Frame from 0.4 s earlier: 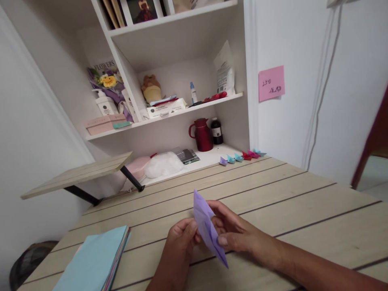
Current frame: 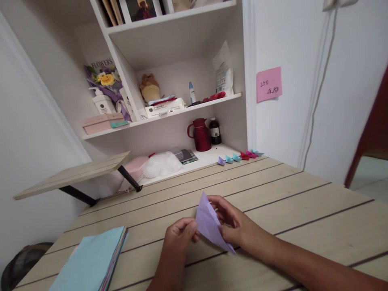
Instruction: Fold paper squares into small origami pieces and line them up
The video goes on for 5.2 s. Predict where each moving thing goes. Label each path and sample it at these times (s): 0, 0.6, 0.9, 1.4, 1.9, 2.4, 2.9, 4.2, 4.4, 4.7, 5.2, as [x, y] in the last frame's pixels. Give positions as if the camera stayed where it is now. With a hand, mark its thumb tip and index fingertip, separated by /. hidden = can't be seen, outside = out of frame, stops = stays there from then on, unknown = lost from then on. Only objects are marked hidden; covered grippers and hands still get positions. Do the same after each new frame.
purple origami paper: [210, 224] [222, 241] [223, 243] [236, 245] [223, 226] [215, 243] [220, 257] [218, 269] [217, 264] [219, 267] [226, 278]
left hand: [198, 223]/[200, 230] [204, 229]/[204, 216] [202, 233]/[209, 218] [208, 245]/[225, 237] [199, 230]/[201, 215] [204, 239]/[207, 224] [211, 251]/[210, 227] [202, 262]/[216, 243] [200, 263]/[212, 249] [203, 263]/[213, 250] [197, 253]/[212, 243]
right hand: [218, 235]/[203, 201] [221, 231]/[220, 224] [228, 232]/[222, 229] [233, 233]/[216, 226] [225, 222]/[221, 215] [220, 236]/[214, 231] [220, 248]/[217, 248] [228, 261]/[225, 265] [233, 258]/[225, 254] [234, 256]/[217, 235] [235, 261]/[225, 272]

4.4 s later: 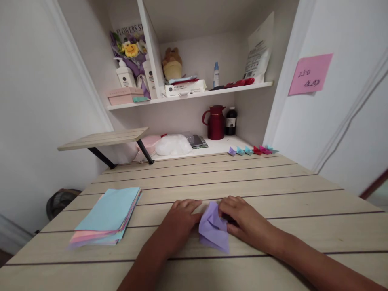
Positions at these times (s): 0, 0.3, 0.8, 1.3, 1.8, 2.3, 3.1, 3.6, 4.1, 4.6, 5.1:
purple origami paper: [213, 226] [215, 229] [220, 236] [219, 218] [220, 218] [218, 219] [223, 218] [219, 219] [216, 229] [210, 205] [208, 201]
left hand: [200, 223]/[212, 216] [202, 223]/[212, 217] [199, 216]/[212, 211] [208, 224]/[215, 215] [209, 226]/[217, 216] [206, 221]/[210, 210] [215, 236]/[222, 215] [210, 214]/[208, 204] [215, 221]/[209, 216] [198, 199]/[196, 203] [202, 200]/[202, 206]
right hand: [228, 225]/[222, 221] [230, 224]/[218, 206] [230, 227]/[220, 232] [234, 214]/[223, 214] [231, 218]/[226, 217] [222, 209]/[228, 213] [231, 199]/[228, 200] [225, 216]/[221, 206] [215, 223]/[217, 219] [219, 195]/[214, 192] [209, 217]/[205, 192]

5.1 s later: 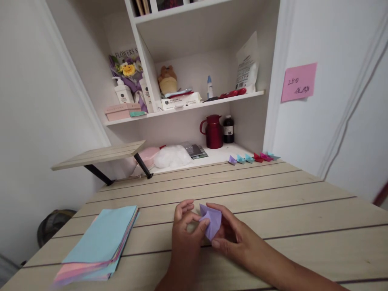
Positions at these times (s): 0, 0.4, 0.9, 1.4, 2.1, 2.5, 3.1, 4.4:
purple origami paper: [211, 221] [215, 227] [206, 223] [212, 223] [212, 216] [217, 219] [221, 219] [219, 229]
left hand: [205, 220]/[204, 227] [212, 226]/[210, 228] [210, 220]/[203, 222] [211, 219]/[200, 210] [211, 222]/[206, 225] [219, 229]/[218, 224] [200, 222]/[199, 210] [217, 242]/[217, 238]
right hand: [213, 241]/[207, 209] [220, 229]/[209, 212] [215, 228]/[212, 201] [218, 226]/[224, 232] unknown

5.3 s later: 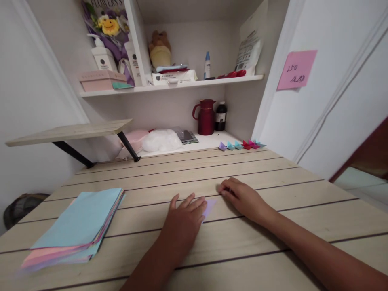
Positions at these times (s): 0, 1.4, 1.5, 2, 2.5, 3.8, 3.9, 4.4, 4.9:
purple origami paper: [208, 208] [198, 209] [197, 209] [194, 211] [192, 184] [192, 196] [193, 196] [195, 204] [196, 205]
left hand: [203, 216]/[212, 206] [192, 211]/[202, 201] [192, 210]/[202, 202] [194, 205]/[200, 209] [178, 192]/[178, 196] [183, 205]/[185, 209] [183, 205]/[185, 209] [183, 208]/[186, 209] [184, 209]/[188, 210]
right hand: [225, 192]/[222, 195] [204, 216]/[201, 207] [201, 211]/[201, 207] [195, 203]/[198, 207] [199, 189]/[206, 198] [203, 200]/[199, 199] [203, 200]/[199, 198] [204, 201]/[197, 199] [202, 200]/[191, 193]

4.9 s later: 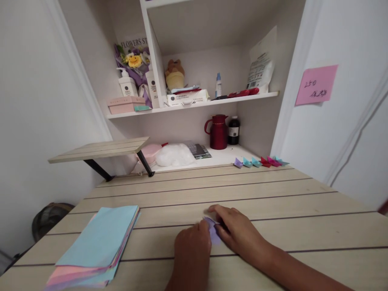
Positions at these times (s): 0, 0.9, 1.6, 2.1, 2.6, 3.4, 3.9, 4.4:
purple origami paper: [213, 230] [216, 234] [215, 236] [219, 235] [221, 231] [224, 227] [223, 225] [224, 222]
left hand: [200, 234]/[204, 235] [201, 241]/[210, 236] [196, 236]/[209, 234] [214, 247]/[218, 236] [214, 240]/[219, 235] [214, 223]/[215, 230] [213, 225]/[215, 210] [213, 228]/[222, 220]
right hand: [221, 226]/[208, 216] [229, 231]/[218, 231] [224, 234]/[213, 235] [230, 239]/[216, 236] [231, 237]/[220, 228] [226, 216]/[225, 218] [224, 215]/[226, 214] [228, 209]/[222, 208]

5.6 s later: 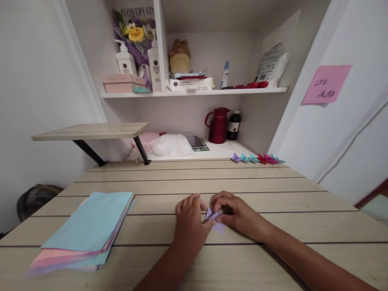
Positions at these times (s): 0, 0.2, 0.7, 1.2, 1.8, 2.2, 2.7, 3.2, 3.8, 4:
purple origami paper: [214, 219] [213, 217] [211, 209] [212, 206] [219, 203] [219, 209] [210, 200] [215, 205] [213, 210] [214, 209]
left hand: [211, 223]/[207, 211] [216, 227]/[205, 202] [207, 214]/[210, 216] [208, 209]/[209, 206] [211, 207]/[210, 204] [209, 210]/[211, 212] [203, 199]/[203, 201] [201, 208]/[203, 191] [205, 215]/[210, 221] [204, 215]/[211, 218]
right hand: [217, 218]/[217, 217] [217, 216]/[217, 219] [216, 208]/[216, 209] [217, 206]/[217, 207] [217, 204]/[219, 207] [213, 213]/[217, 215] [217, 207]/[218, 194] [222, 206]/[215, 209] [220, 220]/[214, 216] [220, 217]/[215, 214]

